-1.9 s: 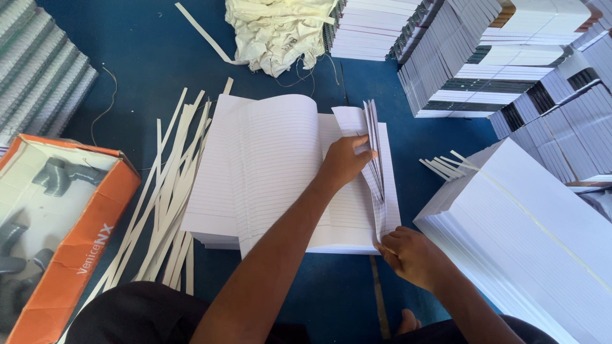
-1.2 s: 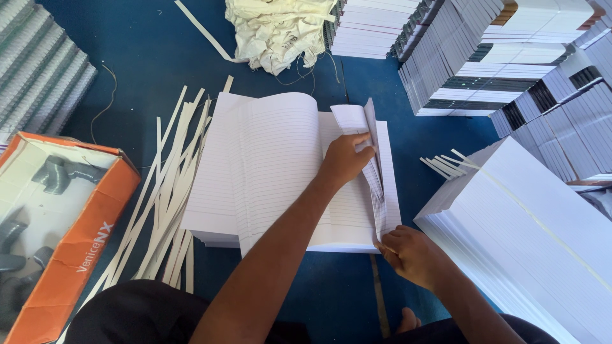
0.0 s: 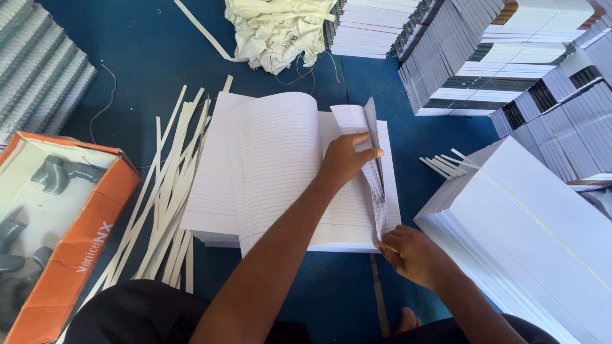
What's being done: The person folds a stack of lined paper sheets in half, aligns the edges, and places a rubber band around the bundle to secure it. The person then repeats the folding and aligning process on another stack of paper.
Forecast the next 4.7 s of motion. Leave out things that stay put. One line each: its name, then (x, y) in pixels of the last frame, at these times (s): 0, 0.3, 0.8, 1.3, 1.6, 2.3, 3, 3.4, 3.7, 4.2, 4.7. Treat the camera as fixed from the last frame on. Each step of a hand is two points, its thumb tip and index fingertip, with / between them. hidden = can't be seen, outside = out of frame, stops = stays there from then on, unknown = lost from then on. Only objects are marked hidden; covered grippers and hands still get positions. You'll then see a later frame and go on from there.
first bunch of lined paper sheets: (374, 178) (374, 178) (373, 178) (373, 178) (371, 178) (365, 175) (315, 173) (294, 170) (292, 173) (297, 177) (285, 165)
left hand: (383, 154)/(368, 135) (381, 155)/(369, 135) (381, 155)/(369, 135) (381, 154)/(369, 135) (373, 155)/(370, 135) (372, 148)/(367, 131) (309, 136)/(313, 111) (274, 145)/(274, 121) (273, 150)/(268, 129) (292, 143)/(290, 118) (382, 172)/(393, 160)
right hand: (381, 254)/(379, 249) (381, 253)/(380, 250) (380, 253)/(380, 249) (380, 253)/(379, 249) (381, 254)/(378, 248) (371, 244)/(382, 255) (342, 251)/(348, 235) (310, 267)/(308, 231) (305, 266)/(303, 233) stops

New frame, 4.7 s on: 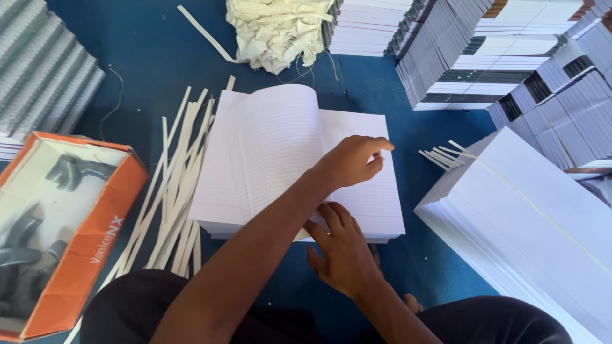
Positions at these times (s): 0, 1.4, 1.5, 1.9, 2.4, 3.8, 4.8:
second bunch of lined paper sheets: (367, 187) (367, 187) (367, 187) (367, 187) (367, 187) (359, 174) (359, 173)
left hand: (380, 160)/(391, 148) (355, 163)/(355, 165) (358, 163)/(363, 159) (372, 161)/(372, 151) (375, 161)/(369, 153) (371, 138)/(361, 135) (372, 133)/(363, 140)
right hand: (307, 251)/(303, 221) (391, 222)/(404, 220) (392, 223)/(404, 220) (391, 221)/(404, 225) (391, 219)/(398, 225) (400, 216)/(407, 239) (382, 216)/(391, 231)

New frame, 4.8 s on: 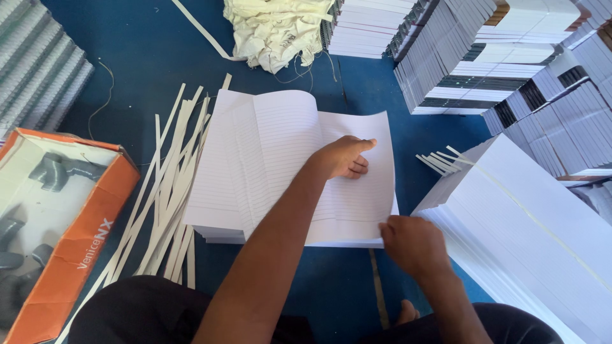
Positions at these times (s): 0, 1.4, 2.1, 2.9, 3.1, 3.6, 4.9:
second bunch of lined paper sheets: (367, 183) (373, 173) stops
left hand: (374, 140)/(363, 147) (375, 153)/(355, 142) (372, 154)/(356, 142) (363, 155)/(346, 110) (364, 156)/(358, 106) (374, 142)/(369, 143) (367, 149)/(357, 123)
right hand: (383, 224)/(391, 239) (380, 244)/(381, 248) stops

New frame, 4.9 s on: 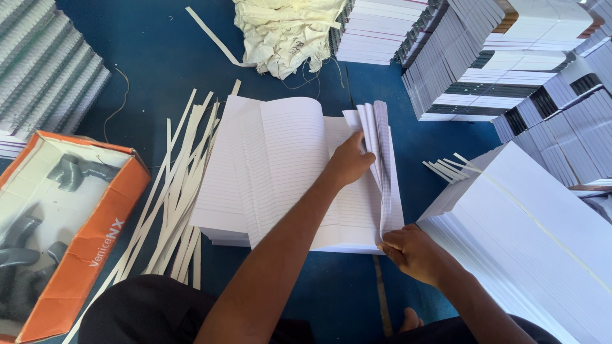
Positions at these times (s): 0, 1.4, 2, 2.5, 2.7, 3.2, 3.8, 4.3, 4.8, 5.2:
left hand: (373, 155)/(364, 128) (380, 153)/(371, 142) (376, 155)/(374, 146) (366, 158)/(364, 110) (365, 160)/(367, 122) (380, 149)/(369, 137) (374, 156)/(368, 132) (370, 151)/(374, 148) (381, 151)/(369, 141) (378, 152)/(375, 145)

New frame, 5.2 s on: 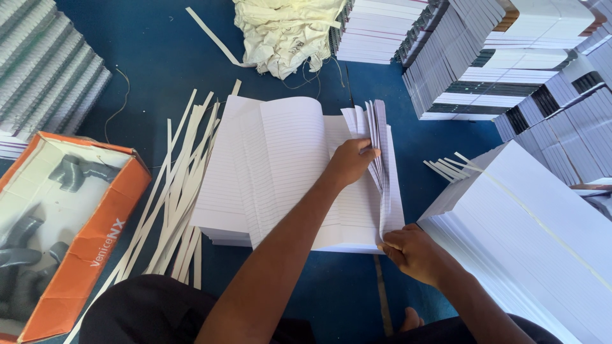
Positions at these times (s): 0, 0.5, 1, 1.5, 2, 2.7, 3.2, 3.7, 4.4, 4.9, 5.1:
left hand: (378, 151)/(376, 144) (370, 151)/(374, 138) (383, 155)/(370, 140) (380, 155)/(370, 142) (380, 155)/(372, 144) (381, 156)/(370, 143) (379, 156)/(372, 149) (371, 156)/(364, 161) (372, 154)/(368, 154) (370, 154)/(368, 147) (382, 160)/(366, 149)
right hand: (384, 250)/(385, 251) (383, 249)/(383, 251) (382, 250)/(384, 252) (383, 250)/(383, 252) (383, 250)/(384, 252) (382, 250)/(385, 252) (383, 251)/(385, 252) (383, 249)/(404, 256) (398, 208)/(393, 207) (387, 213)/(392, 221) (387, 212)/(390, 219)

